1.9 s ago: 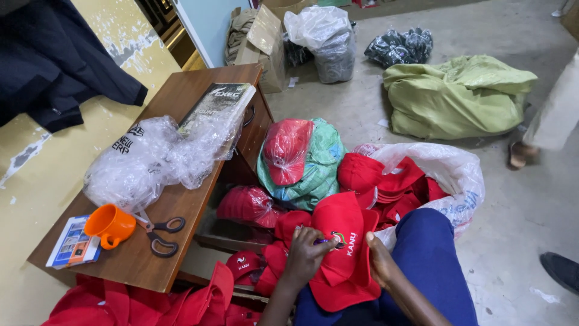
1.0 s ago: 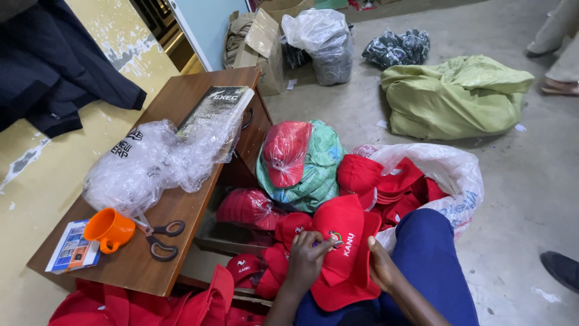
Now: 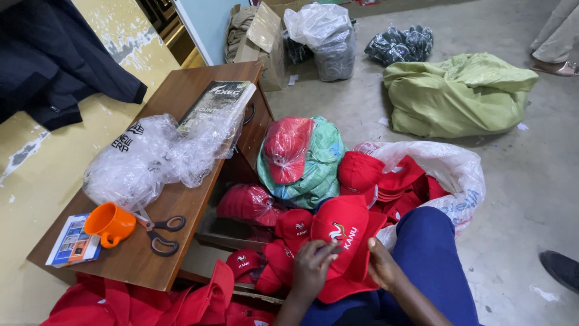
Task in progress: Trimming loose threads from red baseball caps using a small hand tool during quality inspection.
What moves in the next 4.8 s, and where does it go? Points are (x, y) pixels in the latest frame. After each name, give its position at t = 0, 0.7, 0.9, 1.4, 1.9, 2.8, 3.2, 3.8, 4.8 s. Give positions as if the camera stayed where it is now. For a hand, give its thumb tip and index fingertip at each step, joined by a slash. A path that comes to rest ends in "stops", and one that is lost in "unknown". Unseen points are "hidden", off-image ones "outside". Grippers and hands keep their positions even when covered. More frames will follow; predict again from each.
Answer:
right hand: (370, 239)/(344, 230) (366, 239)/(350, 232) (366, 241)/(350, 231) (366, 241)/(348, 233) (367, 253)/(349, 232) (354, 264)/(344, 237) stops

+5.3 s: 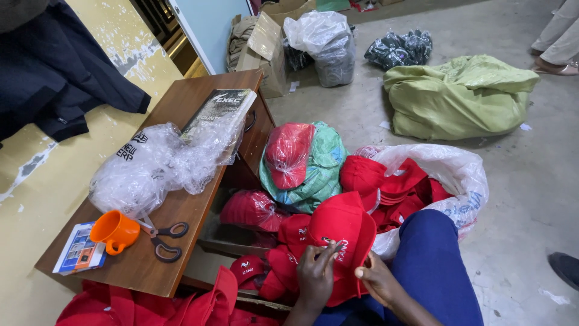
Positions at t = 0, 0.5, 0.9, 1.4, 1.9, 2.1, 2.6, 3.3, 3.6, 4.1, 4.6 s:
left hand: (334, 254)/(334, 240) (334, 252)/(335, 240) (336, 251)/(339, 241) (332, 255)/(337, 241) (335, 254)/(339, 243) (339, 252)/(341, 241) (332, 241)/(337, 231) (335, 250)/(337, 237) (348, 261)/(346, 240) stops
right hand: (355, 270)/(345, 242) (355, 270)/(344, 242) (353, 273)/(342, 243) (352, 271)/(344, 242) (351, 273)/(342, 241) (353, 271)/(344, 242) (364, 253)/(366, 267) (373, 259)/(351, 235) (372, 255)/(355, 234) (368, 258)/(353, 238) (363, 262)/(352, 242)

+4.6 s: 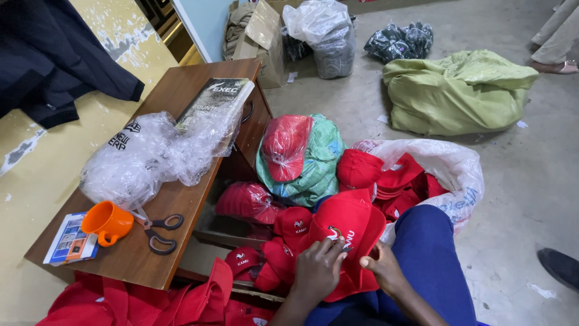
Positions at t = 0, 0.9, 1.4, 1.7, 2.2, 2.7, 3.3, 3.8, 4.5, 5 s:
purple thread snips: (334, 245) (334, 244) (333, 243) (333, 244) (333, 242) (333, 243) (335, 246) (338, 247) (335, 244) (330, 258)
left hand: (345, 254)/(343, 239) (341, 251)/(344, 238) (340, 252)/(345, 240) (341, 253)/(344, 239) (342, 249)/(344, 237) (341, 248)/(345, 236) (343, 251)/(346, 238) (342, 251)/(345, 240) (335, 250)/(345, 237) (343, 260)/(358, 246)
right hand: (361, 259)/(349, 238) (362, 258)/(351, 238) (364, 257)/(350, 238) (361, 259)/(349, 238) (366, 254)/(352, 233) (366, 254)/(351, 233) (370, 252)/(352, 234) (367, 254)/(351, 232) (366, 255)/(351, 233) (374, 250)/(350, 238)

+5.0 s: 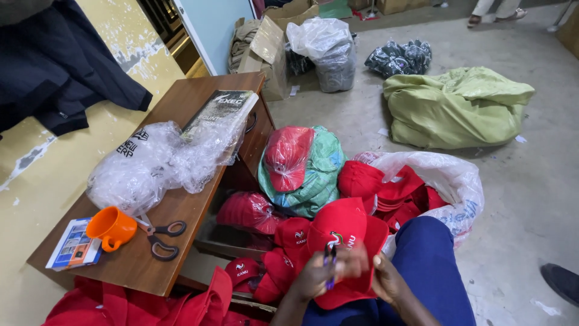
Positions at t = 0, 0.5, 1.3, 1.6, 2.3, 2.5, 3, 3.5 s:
red KANU baseball cap: (346, 236) (361, 247) (354, 238) (358, 235) (363, 234) (366, 231) (367, 230) (356, 227)
purple thread snips: (330, 264) (327, 279) (302, 238) hidden hidden hidden hidden hidden
left hand: (343, 267)/(359, 253) (339, 277)/(360, 265) (310, 227)/(304, 208) (307, 237)/(301, 216) (381, 289)/(372, 252) (345, 262)/(347, 240) (379, 314)/(396, 306) (369, 307)/(376, 302)
right hand: (374, 257)/(351, 246) (386, 269)/(374, 247) (363, 283)/(359, 258) (378, 271)/(366, 245) (379, 257)/(371, 231) (390, 251)/(374, 231) (401, 233)/(384, 224) (380, 238)/(361, 226)

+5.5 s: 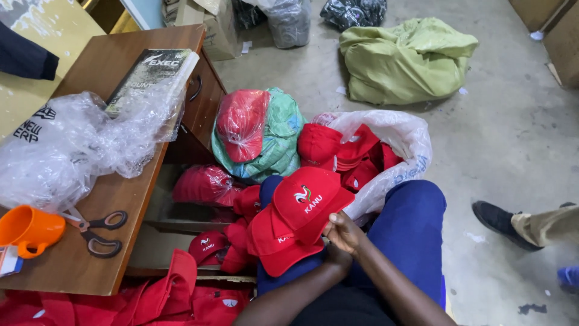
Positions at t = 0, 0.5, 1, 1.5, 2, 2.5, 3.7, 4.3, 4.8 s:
red KANU baseball cap: (311, 201) (310, 202) (308, 204) (309, 201) (322, 207) (324, 195) stops
green lighter: hidden hidden hidden hidden (325, 284) (315, 281) (345, 284) (345, 284) (328, 277)
right hand: (330, 217)/(315, 204) (330, 213)/(317, 206) (329, 215)/(318, 213) (331, 217)/(324, 224) (344, 220)/(329, 205) (345, 210)/(341, 214) (350, 220)/(338, 196) (349, 216)/(338, 194) (344, 225)/(334, 201)

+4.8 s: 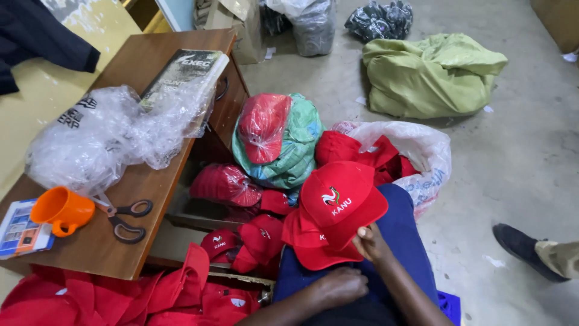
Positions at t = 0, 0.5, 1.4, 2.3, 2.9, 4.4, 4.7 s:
red KANU baseball cap: (342, 201) (340, 207) (340, 215) (338, 222) (338, 221) (341, 217) (341, 215)
green lighter: (340, 280) (321, 269) (302, 245) (302, 237) (301, 238) (314, 242) hidden
left hand: (361, 292)/(358, 295) (333, 261)/(329, 252) (304, 237)/(313, 229) (301, 228)/(302, 234) (296, 224)/(306, 246) (313, 232)/(315, 250) (310, 231)/(312, 251)
right hand: (358, 229)/(349, 205) (351, 240)/(346, 214) (336, 268)/(336, 257) (325, 281)/(335, 277) (326, 279)/(333, 269) (328, 274)/(327, 247) (331, 271)/(332, 259)

